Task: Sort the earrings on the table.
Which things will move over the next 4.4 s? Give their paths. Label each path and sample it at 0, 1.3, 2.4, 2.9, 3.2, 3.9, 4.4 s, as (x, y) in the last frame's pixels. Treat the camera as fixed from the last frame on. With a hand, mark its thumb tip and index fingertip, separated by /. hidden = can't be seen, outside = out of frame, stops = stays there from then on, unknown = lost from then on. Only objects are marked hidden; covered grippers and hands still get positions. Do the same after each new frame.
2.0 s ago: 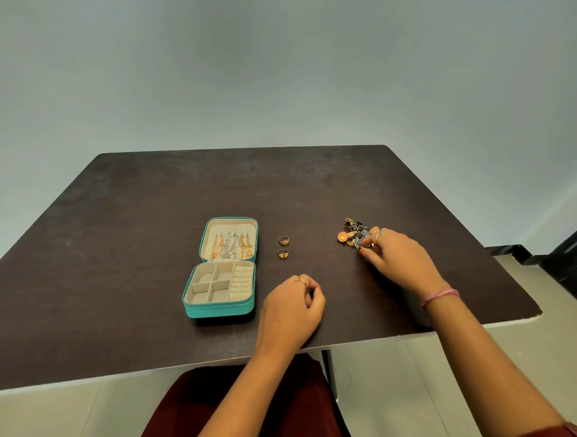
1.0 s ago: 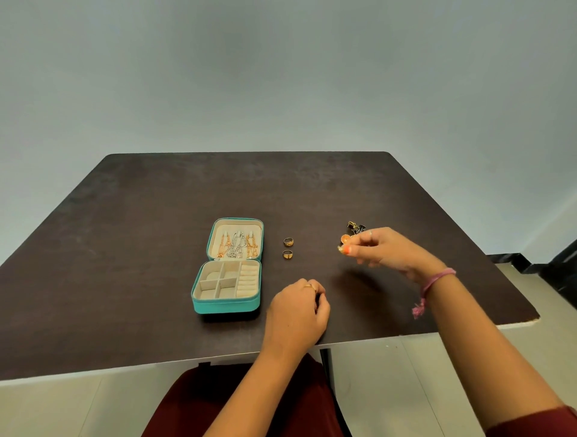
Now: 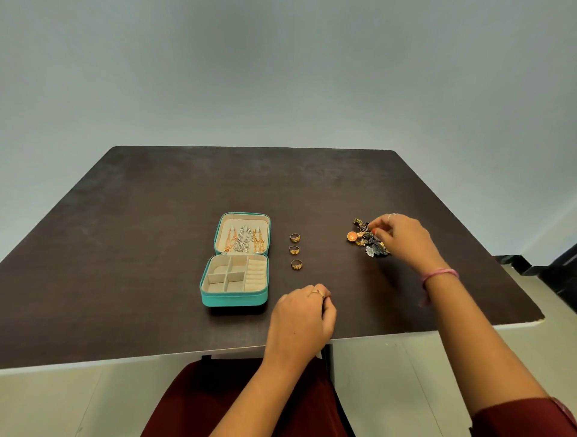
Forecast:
left hand: (328, 298)/(330, 301) (325, 309)/(323, 312) (322, 309)/(324, 309) (323, 308)/(326, 310) (325, 308)/(327, 308) (273, 252)/(284, 249) (237, 294)/(220, 239)
right hand: (375, 230)/(367, 229) (295, 273)/(295, 275) (369, 255)/(386, 235) (399, 252)/(386, 236) (392, 236)/(365, 224) (294, 285)/(293, 272) (291, 284)/(290, 281)

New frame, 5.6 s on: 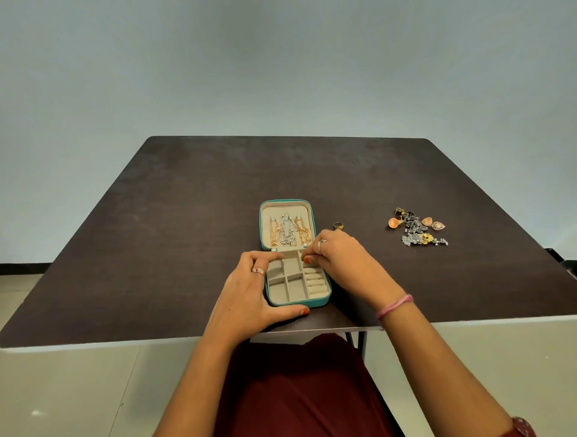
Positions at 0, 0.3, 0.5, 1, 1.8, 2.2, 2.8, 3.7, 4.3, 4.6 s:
gold ring: (339, 238) (339, 238) (339, 238) (339, 238) (339, 238) hidden hidden (337, 238) (329, 256) (317, 266)
gold ring: hidden hidden hidden (342, 253) (310, 264) stops
left hand: (307, 311)/(283, 253) (306, 309)/(293, 256) (306, 309)/(296, 259) (306, 308)/(300, 266) stops
right hand: (305, 253)/(301, 248) (306, 251)/(301, 245) (333, 241)/(323, 235) (347, 253)/(341, 248) (314, 262)/(308, 266) (306, 262)/(307, 268) (307, 259)/(315, 262) (341, 241)/(337, 234) (333, 254)/(325, 255) (321, 264)/(313, 266)

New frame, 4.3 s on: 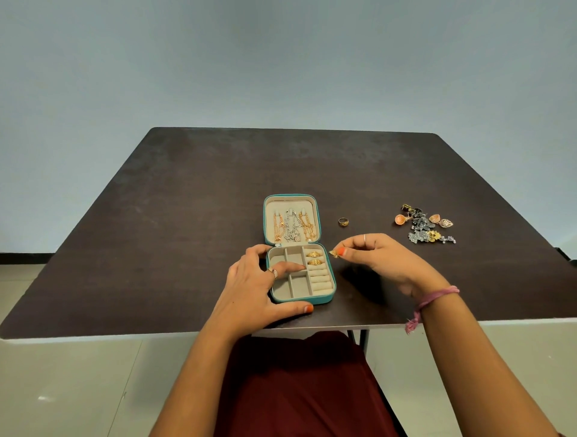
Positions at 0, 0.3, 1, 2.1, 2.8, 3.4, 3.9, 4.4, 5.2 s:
gold ring: (343, 222) (343, 222) (343, 222) (343, 224) (322, 280) (317, 281) (319, 274) stops
gold ring: (334, 253) (322, 263) (315, 273) stops
left hand: (313, 308)/(303, 265) (310, 307)/(303, 264) (308, 306)/(303, 264) (310, 305)/(304, 265) (310, 307)/(304, 264) (308, 306)/(303, 265) (310, 304)/(297, 253) (314, 303)/(277, 237) (298, 268)/(259, 222)
right hand: (339, 250)/(330, 251) (326, 261)/(318, 263) (314, 270)/(314, 271) (346, 224)/(342, 223) (324, 278)/(320, 283) (316, 280)/(319, 281) (324, 273)/(328, 273) (324, 269)/(328, 272) (348, 255)/(352, 269)

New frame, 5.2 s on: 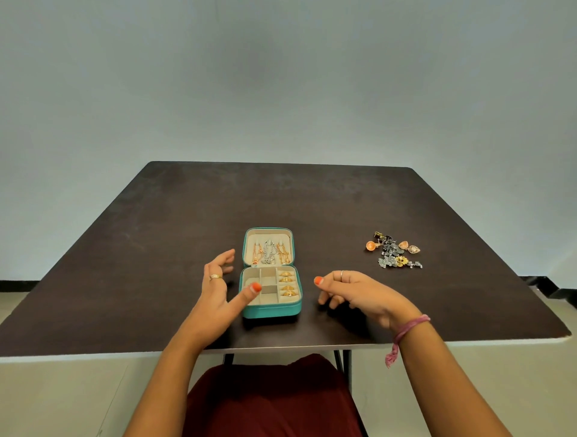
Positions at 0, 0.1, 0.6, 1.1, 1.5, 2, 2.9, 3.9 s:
rose-gold bell earring: (372, 245) (372, 245) (372, 245) (372, 245) hidden hidden (370, 238) (332, 244)
rose-gold bell earring: (408, 247) (408, 247) (408, 247) (408, 247) (410, 246) (416, 245) (407, 243) (367, 238)
left hand: (262, 287)/(234, 247) (266, 271)/(236, 237) (344, 246)/(345, 228) (378, 252)/(369, 236) (387, 246)/(389, 237) (377, 244)/(382, 235) (371, 231)/(373, 221) (336, 244)/(340, 231)
right hand: (314, 277)/(319, 291) (325, 277)/(330, 290) (400, 255)/(402, 266) (429, 243)/(428, 245) (417, 242)/(416, 246) (421, 243)/(419, 243) (409, 229)/(404, 225) (371, 231)/(365, 223)

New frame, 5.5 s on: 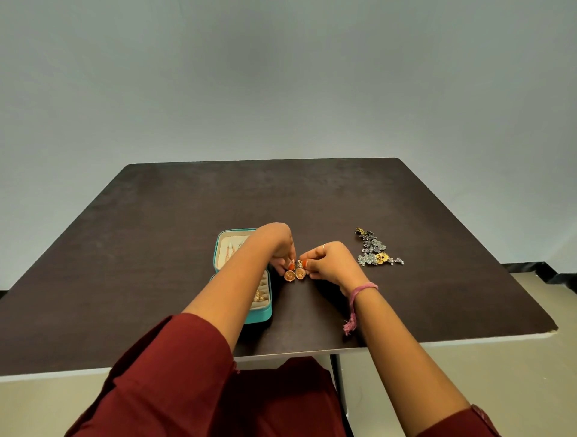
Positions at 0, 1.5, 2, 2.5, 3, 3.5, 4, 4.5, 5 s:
gold and green earring: (381, 258) (381, 258) (386, 257) (389, 249) (388, 248) (359, 232) (350, 233) (344, 233) (344, 234)
silver drop earring: (396, 260) (396, 260) (393, 261) (390, 268) stops
left hand: (288, 255)/(291, 256) (372, 258)/(374, 244) (384, 256)/(384, 255) (392, 250)/(391, 251) (386, 253)/(388, 241) (355, 234)/(356, 231) (349, 231)/(345, 225) (348, 238)/(350, 224) (349, 243)/(349, 223)
right hand: (305, 264)/(298, 263) (410, 254)/(405, 246) (404, 256)/(398, 249) (396, 260)/(393, 244) (392, 253)/(391, 241) (396, 239)/(393, 232) (363, 226)/(356, 223) (357, 225)/(353, 227) (363, 224)/(362, 229)

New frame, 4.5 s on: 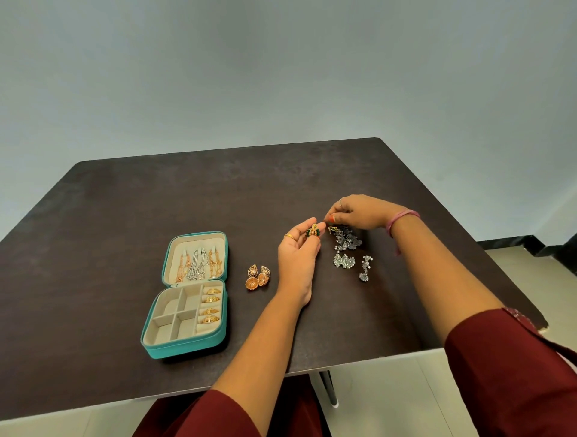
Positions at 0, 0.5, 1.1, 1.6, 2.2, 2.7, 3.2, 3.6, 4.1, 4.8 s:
gold and green earring: (313, 231) (313, 231) (313, 234) (315, 233) (318, 234) (318, 237) (305, 219) (289, 240) (296, 271) (301, 276)
gold and green earring: (333, 227) (333, 222) (330, 223) (337, 233) (340, 231) (339, 236) (329, 232) (308, 243) (306, 269) (307, 273)
left hand: (317, 236)/(318, 220) (319, 242)/(317, 219) (331, 229)/(321, 221) (331, 233)/(327, 223) (332, 236)/(325, 222) (316, 241)/(322, 224) (305, 223)/(311, 205) (289, 241)/(297, 226) (293, 277)/(301, 268) (296, 271)/(292, 271)
right hand: (329, 220)/(326, 222) (335, 218)/(334, 224) (336, 226)/(330, 217) (347, 229)/(337, 217) (340, 233)/(333, 222) (340, 235)/(330, 220) (346, 215)/(321, 210) (316, 239)/(302, 226) (309, 261)/(300, 255) (307, 265)/(298, 263)

